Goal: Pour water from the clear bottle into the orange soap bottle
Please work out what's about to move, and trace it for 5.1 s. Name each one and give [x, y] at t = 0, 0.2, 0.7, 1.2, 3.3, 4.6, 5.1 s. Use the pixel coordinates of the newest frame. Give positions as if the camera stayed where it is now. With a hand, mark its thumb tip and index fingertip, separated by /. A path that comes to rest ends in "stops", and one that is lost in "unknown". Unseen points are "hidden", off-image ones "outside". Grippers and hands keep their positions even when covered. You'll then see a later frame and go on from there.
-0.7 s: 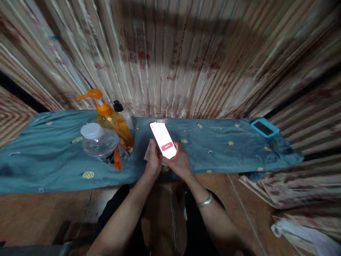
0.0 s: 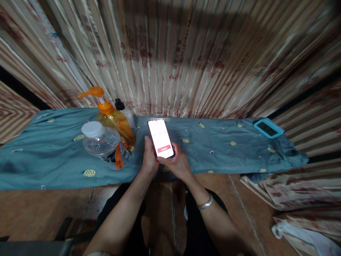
smartphone: [161, 139] [160, 138] [170, 139] [183, 137] hidden [266, 151] [266, 151]
white bottle cap: [93, 129] [93, 129] [93, 129] [93, 129] [93, 129] [99, 131] [104, 131]
white paper tissue: [149, 151] [149, 151] [149, 151] [149, 151] [149, 151] [159, 150] [157, 153]
left hand: [146, 136]/[161, 133] [146, 135]/[160, 132] [157, 134]/[169, 136] [171, 136]/[177, 135] [178, 160]/[177, 165] [122, 154]/[96, 139] [122, 153]/[104, 144]
right hand: [157, 158]/[170, 142] [156, 159]/[169, 142] [163, 158]/[179, 141] [178, 152]/[191, 139] unknown

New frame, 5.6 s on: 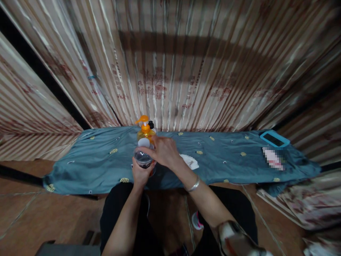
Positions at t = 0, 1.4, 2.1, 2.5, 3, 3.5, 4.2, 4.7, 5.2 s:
white bottle cap: [144, 143] [140, 143] [141, 143] [142, 143] [142, 142] [143, 144] [141, 143] [155, 139] [209, 165]
right hand: [139, 149]/[152, 145] [131, 144]/[142, 142] [130, 146]/[145, 142] [132, 149]/[144, 143] [136, 148]/[147, 141] [143, 150]/[145, 145] [141, 152]/[144, 140] [155, 144]/[150, 133] [205, 164]/[207, 162]

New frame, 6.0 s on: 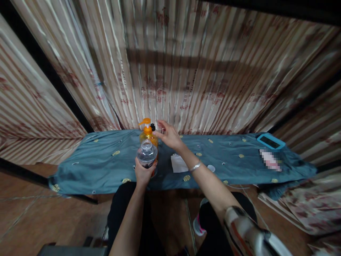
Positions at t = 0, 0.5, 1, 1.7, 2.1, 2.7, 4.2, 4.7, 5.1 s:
orange soap bottle: [149, 138] [155, 141] [166, 145] [184, 151] stops
orange pump dispenser: [147, 127] [156, 123] [170, 126] [191, 132] stops
left hand: [156, 161]/[142, 154] [156, 162]/[140, 153] [157, 162]/[137, 152] [189, 164]/[174, 146] [192, 155]/[182, 144] stops

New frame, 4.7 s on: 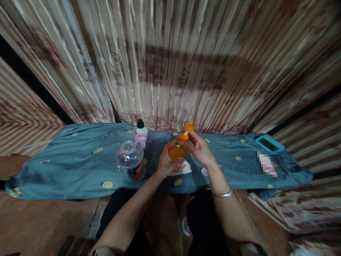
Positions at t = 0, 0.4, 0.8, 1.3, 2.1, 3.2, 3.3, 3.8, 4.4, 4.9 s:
orange pump dispenser: [186, 133] [185, 132] [190, 128] [214, 109] [312, 109] [196, 150] stops
left hand: [184, 159]/[173, 145] [184, 159]/[173, 145] [184, 159]/[174, 145] [184, 160]/[174, 145] [181, 158]/[170, 145] [181, 159]/[169, 141] [182, 159]/[168, 141] [180, 162]/[165, 142] outside/[189, 233] [134, 184]/[98, 166]
right hand: [178, 141]/[180, 132] [180, 141]/[182, 136] [181, 136]/[182, 133] [206, 116]/[206, 110] [288, 111]/[297, 104] [202, 155]/[198, 145] [203, 157]/[201, 147] [207, 210]/[202, 202] [199, 230]/[173, 222] [182, 253]/[175, 249]

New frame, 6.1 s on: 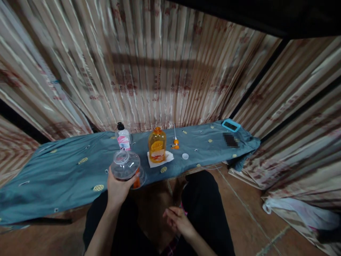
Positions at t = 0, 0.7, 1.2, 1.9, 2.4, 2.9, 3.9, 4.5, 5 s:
clear water bottle: [127, 170] [164, 175] [180, 175] [183, 169] [184, 162] [186, 161] [193, 164] stops
left hand: [139, 171]/[121, 163] [174, 182]/[160, 162] [155, 159]/[141, 139] [162, 147]/[154, 139] [164, 148]/[156, 139] stops
right hand: [165, 207]/[163, 218] [183, 177]/[168, 179] [191, 177]/[179, 180] [193, 171]/[183, 173] [195, 167]/[188, 167] [198, 165]/[191, 166] [210, 171]/[202, 169] [209, 172]/[203, 169] [206, 173]/[198, 172]

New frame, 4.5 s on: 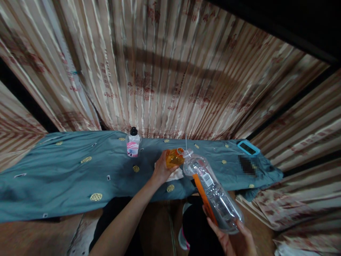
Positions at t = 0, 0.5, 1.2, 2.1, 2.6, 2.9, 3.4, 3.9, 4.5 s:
clear water bottle: [212, 192] [210, 193] [213, 195] [215, 197] [216, 196] stops
right hand: [238, 215]/[225, 204] [234, 217]/[220, 209] [238, 226]/[226, 213] [242, 229]/[232, 216] [242, 229]/[230, 219] [243, 230]/[230, 217] [243, 230]/[232, 212] [243, 232]/[231, 216] [244, 231]/[231, 215]

